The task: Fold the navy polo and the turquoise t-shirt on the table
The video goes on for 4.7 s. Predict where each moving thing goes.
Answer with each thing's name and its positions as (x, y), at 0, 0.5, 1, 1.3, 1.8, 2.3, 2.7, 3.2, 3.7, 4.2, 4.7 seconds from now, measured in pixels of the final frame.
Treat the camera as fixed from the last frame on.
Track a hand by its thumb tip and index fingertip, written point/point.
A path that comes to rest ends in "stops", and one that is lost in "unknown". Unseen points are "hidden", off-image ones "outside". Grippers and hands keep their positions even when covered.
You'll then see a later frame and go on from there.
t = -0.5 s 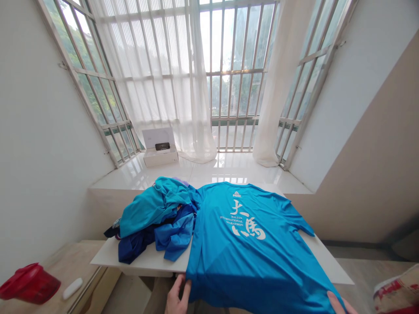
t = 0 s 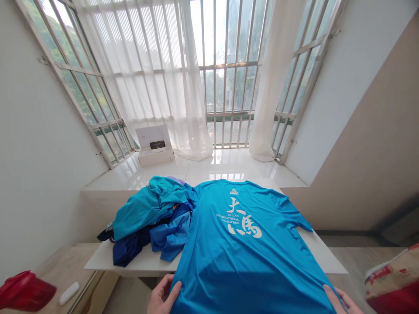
turquoise marathon t-shirt with white print: (244, 237) (241, 238) (241, 238) (241, 238) (238, 234) (245, 233) (244, 229) (244, 228) (242, 230) (241, 230) (238, 227)

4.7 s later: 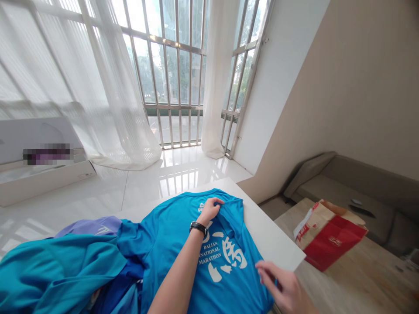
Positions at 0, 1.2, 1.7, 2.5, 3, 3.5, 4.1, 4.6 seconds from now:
turquoise marathon t-shirt with white print: (215, 262) (215, 261) (214, 258) (220, 259) (218, 262) (209, 253) (214, 248) (218, 243)
left hand: (217, 206)/(225, 204) (216, 202)/(217, 196) (211, 205)/(214, 198) (210, 217)/(206, 205) (202, 279)/(195, 248) (202, 280)/(195, 245) (156, 228)/(147, 213) (145, 231)/(137, 224)
right hand: (258, 254)/(251, 251) (231, 191)/(235, 191) (226, 208)/(225, 204) (231, 226)/(229, 216) (225, 222)/(227, 225) (216, 205)/(221, 195) (219, 201)/(224, 192) (219, 200)/(224, 192)

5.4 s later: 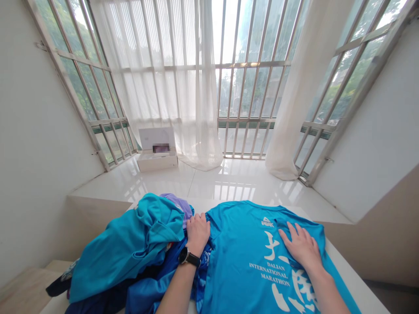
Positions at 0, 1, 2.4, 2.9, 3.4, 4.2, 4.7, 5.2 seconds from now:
turquoise marathon t-shirt with white print: (272, 276) (275, 272) (281, 277) (281, 277) (280, 275) (277, 278) stops
left hand: (207, 222)/(205, 218) (218, 213)/(210, 199) (239, 250)/(232, 217) (232, 250)/(232, 222) (234, 258)/(245, 228) (242, 218)/(241, 214) (247, 209)/(244, 208) (239, 212)/(233, 210)
right hand: (281, 229)/(289, 223) (239, 221)/(235, 221) (238, 223)/(240, 220) (246, 222)/(247, 214) (248, 224)/(248, 217) (251, 220)/(249, 215) (257, 220)/(259, 216) (259, 222)/(258, 216)

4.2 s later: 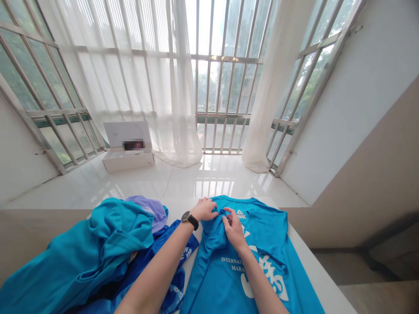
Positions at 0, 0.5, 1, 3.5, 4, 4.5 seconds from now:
turquoise marathon t-shirt with white print: (247, 267) (249, 269) (248, 269) hidden (253, 309) (256, 301)
left hand: (218, 213)/(217, 210) (222, 204)/(221, 203) (215, 207)/(209, 206) unknown
right hand: (225, 215)/(224, 209) (231, 214)/(233, 209) (233, 215)/(232, 210) unknown

